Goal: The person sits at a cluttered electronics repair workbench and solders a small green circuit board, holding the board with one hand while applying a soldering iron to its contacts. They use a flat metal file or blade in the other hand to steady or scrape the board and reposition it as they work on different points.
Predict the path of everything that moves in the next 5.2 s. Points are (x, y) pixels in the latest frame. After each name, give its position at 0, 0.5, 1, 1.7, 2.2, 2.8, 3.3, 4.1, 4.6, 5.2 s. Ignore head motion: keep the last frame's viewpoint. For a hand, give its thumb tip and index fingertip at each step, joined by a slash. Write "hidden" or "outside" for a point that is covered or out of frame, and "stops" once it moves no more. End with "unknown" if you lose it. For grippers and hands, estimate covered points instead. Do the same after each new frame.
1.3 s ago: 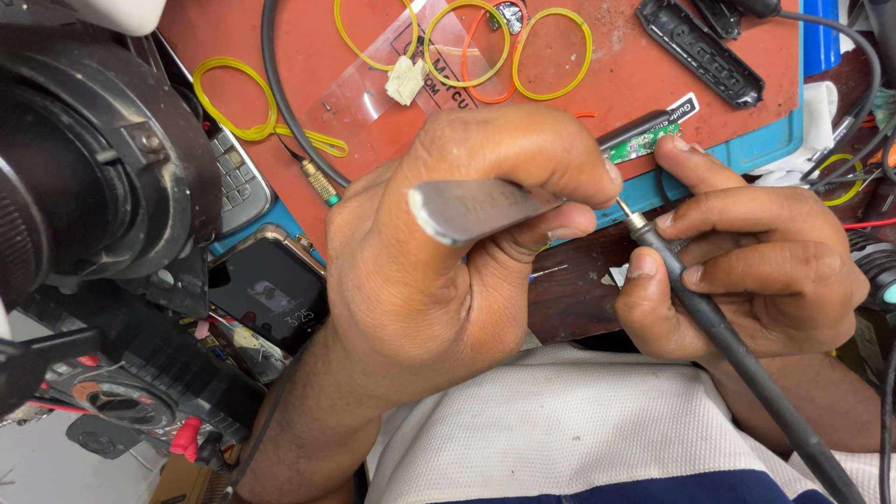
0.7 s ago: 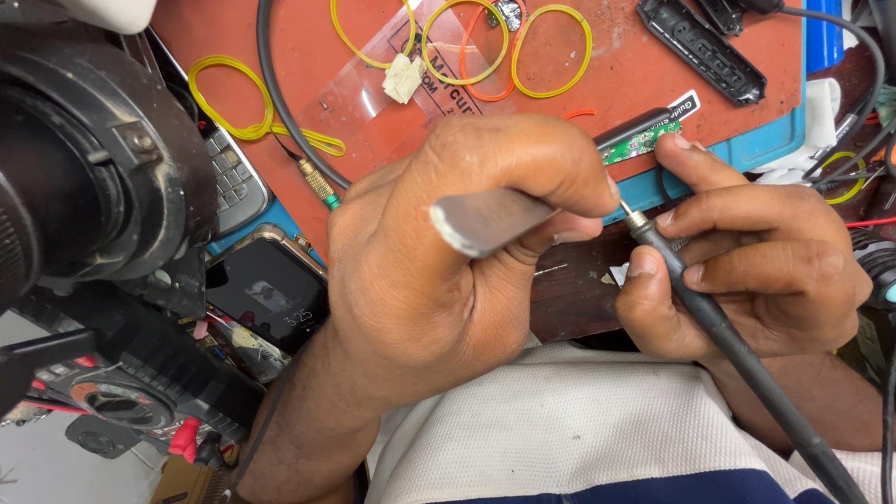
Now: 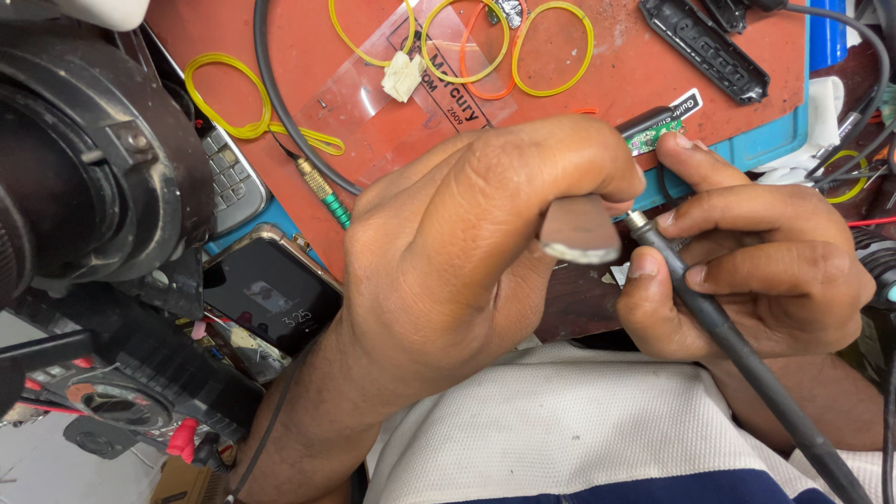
flat metal tweezers: (580, 217) (592, 216) (593, 214) (605, 214) (584, 228) (484, 219) (505, 221) (601, 205) (643, 201) (656, 212)
left hand: (570, 194)/(585, 168) (578, 192)/(595, 173) (582, 190)/(597, 168) (589, 188)/(597, 171) (583, 195)/(588, 177) (584, 199)/(555, 185) (584, 180)/(559, 182) (613, 182)/(595, 179) (634, 185)/(620, 176) (626, 187)/(612, 173)

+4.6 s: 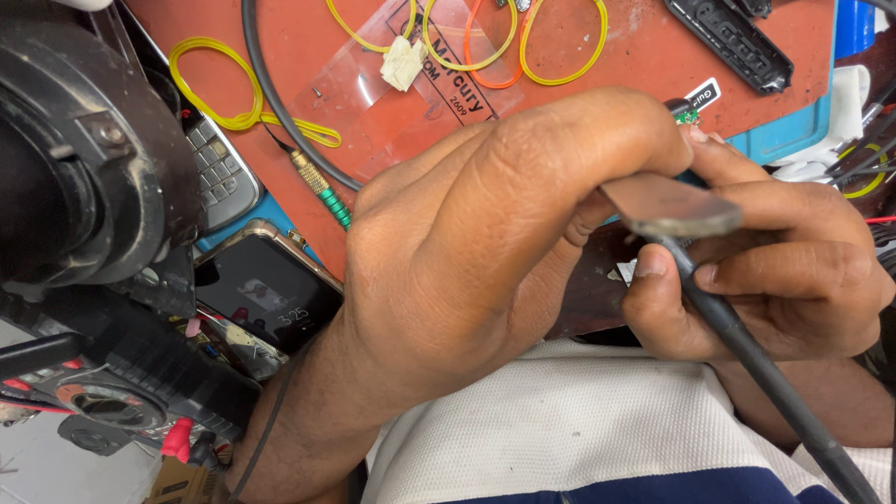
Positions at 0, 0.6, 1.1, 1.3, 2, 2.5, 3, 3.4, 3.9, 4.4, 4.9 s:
flat metal tweezers: (655, 196) (670, 208) (685, 210) (694, 210) (692, 215) (696, 211) (705, 207) (708, 211) (717, 219) (715, 217) (618, 224)
left hand: (645, 179)/(633, 171) (637, 182)/(625, 167) (637, 185)/(622, 162) (636, 184)/(620, 161) (637, 190)/(629, 161) (637, 190)/(626, 152) (631, 191)/(619, 153) (635, 194)/(624, 150) (636, 195)/(623, 142) (637, 196)/(625, 143) (621, 199)/(596, 137)
right hand: (651, 254)/(719, 250) (644, 257)/(718, 245) (646, 254)/(726, 249) (641, 252)/(712, 260) (651, 247)/(724, 277) (651, 248)/(727, 247) (652, 251)/(724, 265) (652, 252)/(722, 268) (671, 253)/(736, 255) (666, 249)/(738, 256) (661, 264)/(750, 251)

